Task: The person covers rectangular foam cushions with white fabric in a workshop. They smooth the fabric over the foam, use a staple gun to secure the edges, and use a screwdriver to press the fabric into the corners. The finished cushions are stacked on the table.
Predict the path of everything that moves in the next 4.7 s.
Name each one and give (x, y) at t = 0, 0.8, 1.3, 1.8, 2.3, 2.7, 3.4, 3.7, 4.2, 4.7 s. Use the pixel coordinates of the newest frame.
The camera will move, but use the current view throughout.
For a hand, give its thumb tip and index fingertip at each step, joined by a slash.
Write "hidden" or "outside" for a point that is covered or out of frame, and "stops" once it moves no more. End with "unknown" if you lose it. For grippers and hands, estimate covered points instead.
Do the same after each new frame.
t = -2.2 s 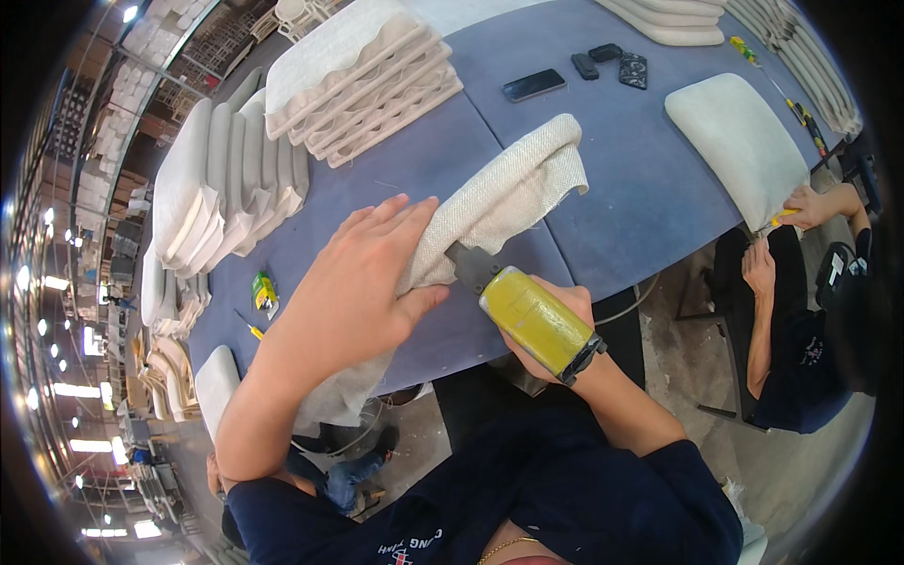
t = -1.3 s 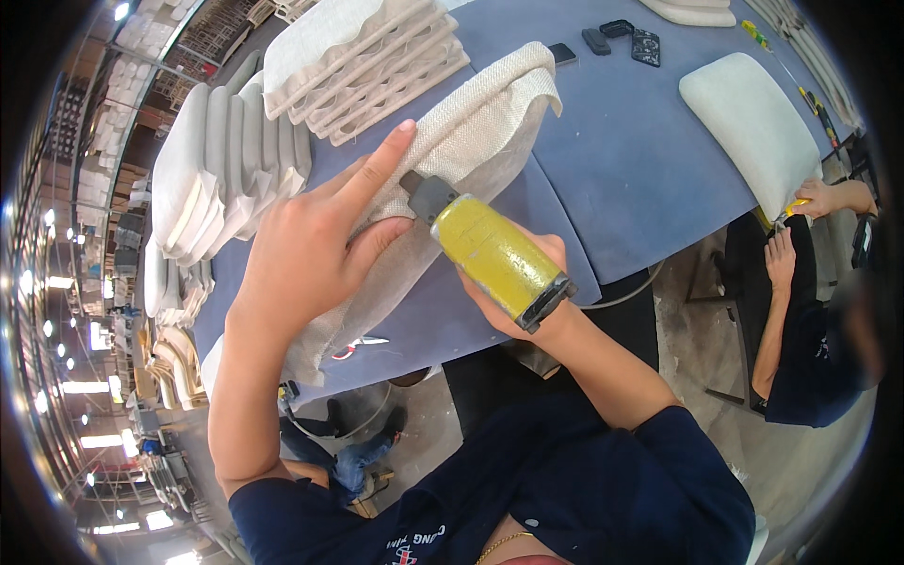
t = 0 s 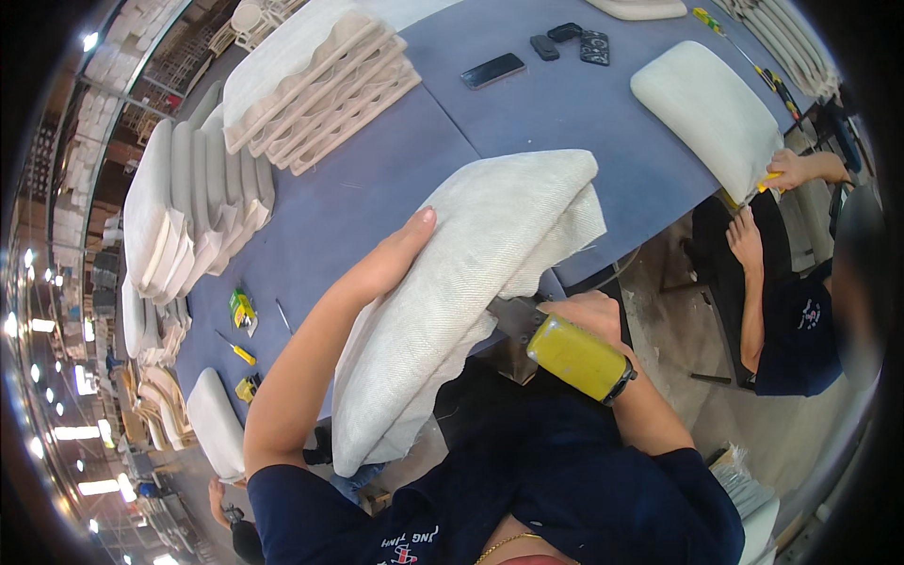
white fabric-covered cushion: (452, 282) (394, 239) (365, 214) (366, 215) (367, 214) (396, 242) (443, 263) (403, 240) (373, 215) (371, 210)
yellow pneumatic staple gun: (568, 350) (493, 297) (441, 262) (445, 263) (443, 266) (494, 303) (541, 337) (501, 306) (453, 266) (452, 261)
left hand: (430, 210)/(430, 213) (402, 288)/(395, 163) (354, 243)/(362, 138) (355, 245)/(359, 138) (357, 247)/(365, 143) (407, 298)/(362, 161) (457, 317)/(436, 208) (401, 282)/(407, 174) (361, 240)/(374, 142) (358, 237)/(373, 142)
right hand: (535, 342)/(533, 313) (462, 307)/(458, 271) (416, 277)/(407, 239) (411, 273)/(408, 234) (411, 280)/(406, 239) (456, 299)/(454, 279) (503, 330)/(504, 305) (465, 313)/(463, 282) (419, 290)/(418, 241) (421, 274)/(419, 231)

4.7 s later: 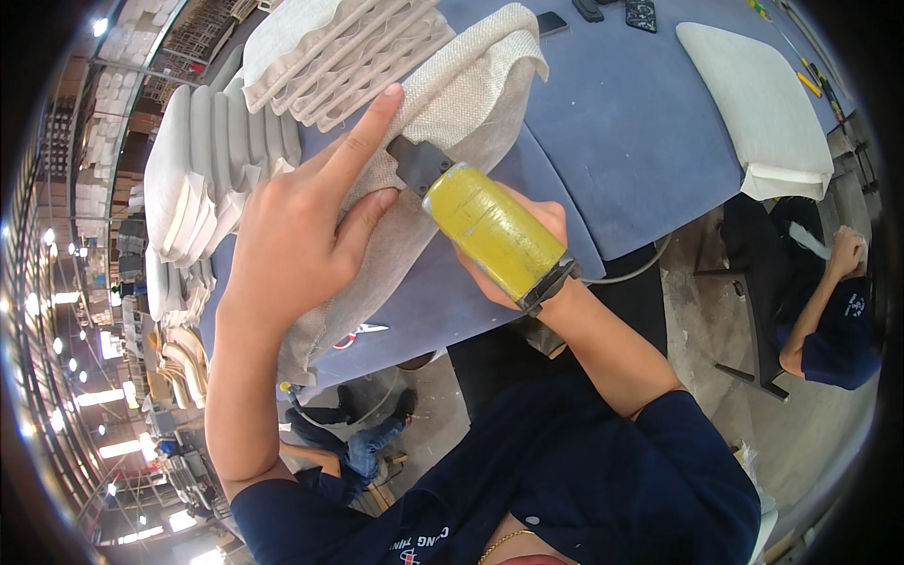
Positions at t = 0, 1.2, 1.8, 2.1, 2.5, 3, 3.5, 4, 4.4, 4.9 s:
white fabric-covered cushion: (398, 169) (401, 172) (447, 211) (458, 240) (458, 240) (458, 240) (453, 242) (472, 233) (462, 235) (391, 213)
yellow pneumatic staple gun: (489, 229) (495, 234) (568, 282) (604, 304) (603, 302) (609, 288) (615, 205) (625, 211) (617, 215) (522, 154)
left hand: (381, 199)/(399, 92) (384, 205)/(401, 96) (463, 287)/(417, 133) (548, 497)/(601, 480) (555, 538)/outside (336, 515)/(353, 503) (317, 361)/(351, 297) (409, 393)/(374, 275) (390, 390)/(353, 290) (329, 337)/(280, 255)
right hand: (452, 241)/(452, 194) (452, 244)/(456, 195) (512, 274)/(525, 271) (553, 308)/(564, 300) (553, 296)/(561, 288) (550, 279)/(553, 263) (554, 207)/(551, 197) (562, 213)/(558, 206) (553, 210)/(549, 204) (464, 183)/(467, 167)

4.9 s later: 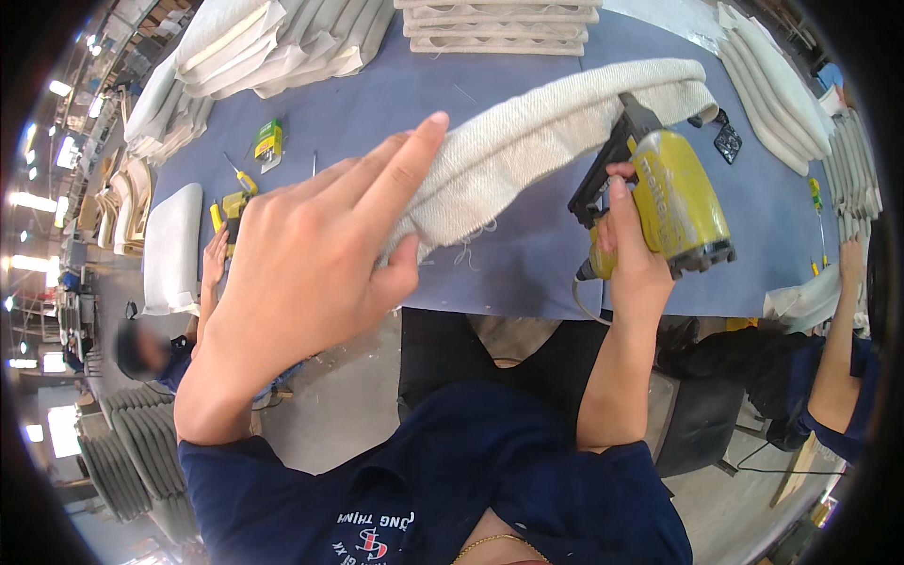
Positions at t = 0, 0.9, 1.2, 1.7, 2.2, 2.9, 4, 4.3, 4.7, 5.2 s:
white fabric-covered cushion: (501, 158) (474, 131) (479, 131) (484, 134) (489, 134) (532, 213) (512, 199) (505, 252) (493, 258) (512, 247)
yellow pneumatic staple gun: (667, 195) (471, 281) (464, 289) (472, 292) (471, 295) (548, 374) (583, 335) hidden hidden hidden
left hand: (408, 235)/(448, 115) (335, 196)/(411, 91) (336, 203)/(409, 96) (343, 211)/(420, 106) (347, 214)/(422, 111) (418, 317)/(430, 191) (392, 287)/(387, 233) (315, 278)/(331, 247) (329, 271)/(329, 240) (325, 269)/(345, 223)
right hand: (611, 183)/(613, 172) (433, 271)/(447, 216) (425, 296)/(441, 227) (425, 290)/(441, 241) (426, 310)/(444, 231) (498, 358)/(511, 315) (547, 343)/(554, 308) (650, 283)/(659, 267) (754, 220)/(732, 210) (331, 322)/(354, 272)

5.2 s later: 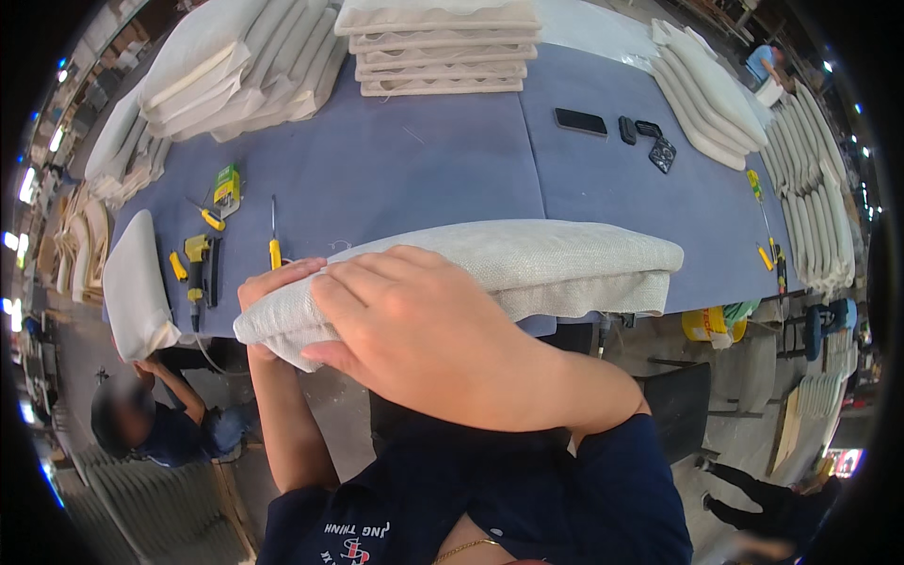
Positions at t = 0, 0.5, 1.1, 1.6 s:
white fabric-covered cushion: (466, 275) (461, 284) (538, 295) (510, 235)
left hand: (299, 309)/(312, 266) (296, 303)/(308, 269) (384, 497)/(420, 334) (498, 292)/(484, 210)
right hand: (320, 351)/(338, 304) (584, 271)/(608, 240) (669, 231)/(657, 190) (617, 146)/(620, 120)

